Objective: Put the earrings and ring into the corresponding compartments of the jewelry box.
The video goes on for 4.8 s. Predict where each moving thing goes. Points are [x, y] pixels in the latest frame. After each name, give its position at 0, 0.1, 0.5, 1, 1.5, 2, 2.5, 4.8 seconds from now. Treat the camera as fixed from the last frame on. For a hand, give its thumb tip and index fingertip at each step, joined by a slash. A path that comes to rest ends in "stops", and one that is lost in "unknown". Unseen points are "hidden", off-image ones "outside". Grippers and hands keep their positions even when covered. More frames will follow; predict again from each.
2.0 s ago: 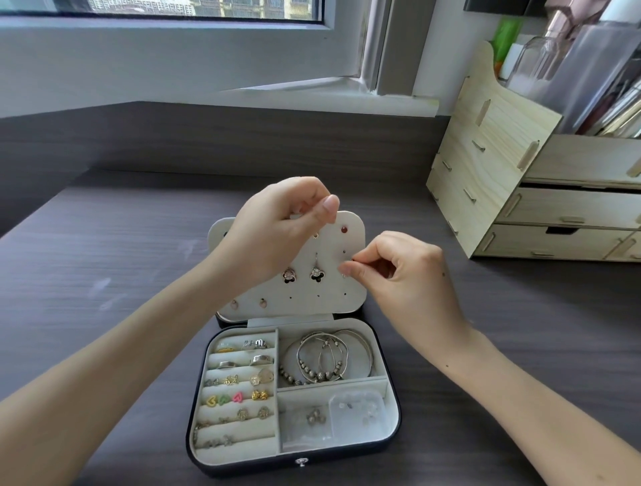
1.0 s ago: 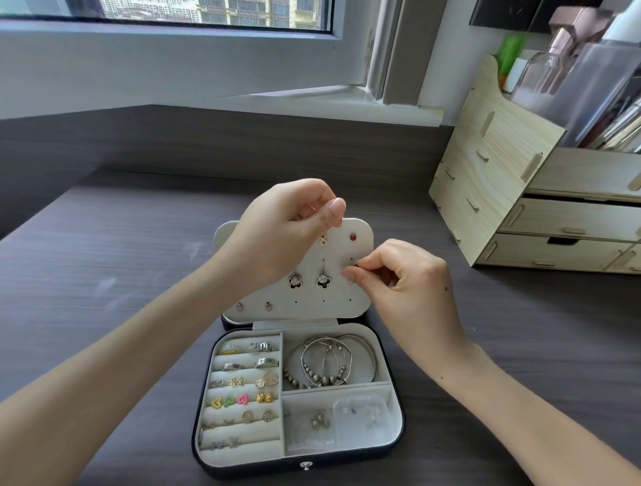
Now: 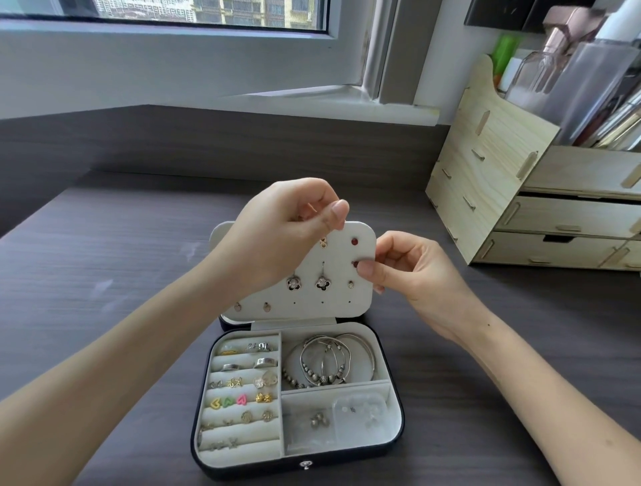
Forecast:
black jewelry box: [297, 359] [297, 361] [299, 366] [301, 373] stops
red stud earring: [356, 265] [356, 265] [362, 300] [363, 316] stops
left hand: [353, 198]/[343, 224] [352, 200]/[342, 226] [360, 229]/[339, 254] [365, 291]/[354, 308] [365, 291]/[355, 309] [374, 295]/[355, 309] [374, 300]/[354, 310] [367, 289]/[371, 300]
right hand: [358, 271]/[362, 267] [358, 271]/[362, 267] [364, 299]/[368, 297] [367, 306]/[369, 307] [366, 306]/[369, 304] [367, 307]/[368, 305] [366, 308]/[367, 307] [368, 300]/[370, 302]

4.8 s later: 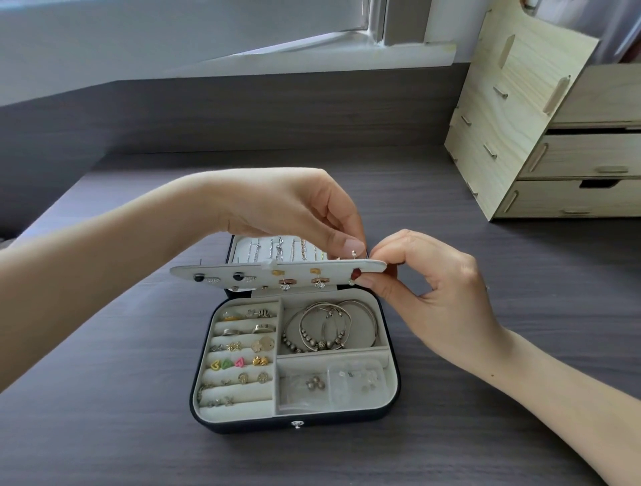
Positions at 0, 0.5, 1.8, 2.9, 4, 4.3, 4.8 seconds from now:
black jewelry box: [294, 337] [294, 337] [295, 335] [295, 335] [294, 325] [295, 321] [302, 318]
red stud earring: [356, 277] [355, 277] [359, 281] [363, 284] [352, 245] [348, 233] [335, 215]
left hand: [359, 251]/[364, 262] [355, 263]/[375, 239] [382, 251]/[356, 260] [357, 261]/[365, 265] [371, 216]/[361, 208] [374, 202]/[357, 191] [235, 225]/[240, 244]
right hand: [361, 262]/[367, 265] [361, 264]/[366, 264] [361, 264]/[368, 262] [359, 263]/[366, 264] [351, 236]/[357, 236] [351, 230]/[352, 227] [363, 220]/[356, 231]

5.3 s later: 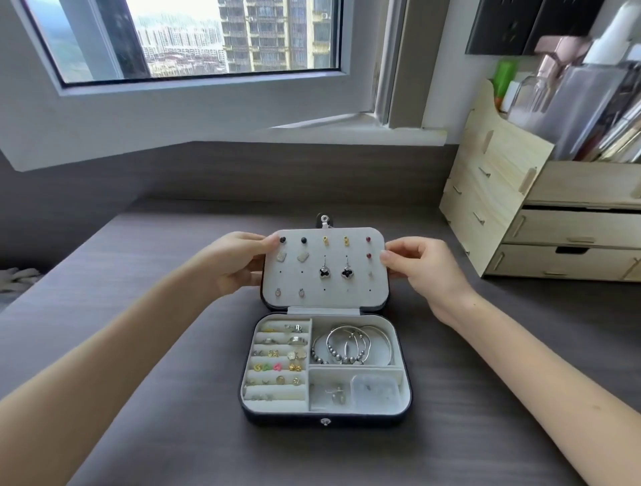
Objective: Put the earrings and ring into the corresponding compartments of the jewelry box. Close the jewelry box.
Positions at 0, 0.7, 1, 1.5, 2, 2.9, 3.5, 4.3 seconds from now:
black jewelry box: [325, 333] [355, 297] [354, 297] [355, 296] [354, 295] [358, 326] [352, 329] [351, 324]
left hand: [282, 239]/[289, 252] [298, 199]/[308, 210] [296, 199]/[301, 204] [316, 203]/[313, 202] [344, 204]/[333, 202] [350, 360]/[345, 336] [341, 358]/[341, 350] [341, 363]/[342, 352]
right hand: [380, 254]/[375, 251] [345, 189]/[355, 190] [344, 196]/[344, 200] [348, 210]/[346, 203] [350, 209]/[346, 201] [370, 374]/[368, 368] [359, 372]/[359, 342] [355, 371]/[343, 316]

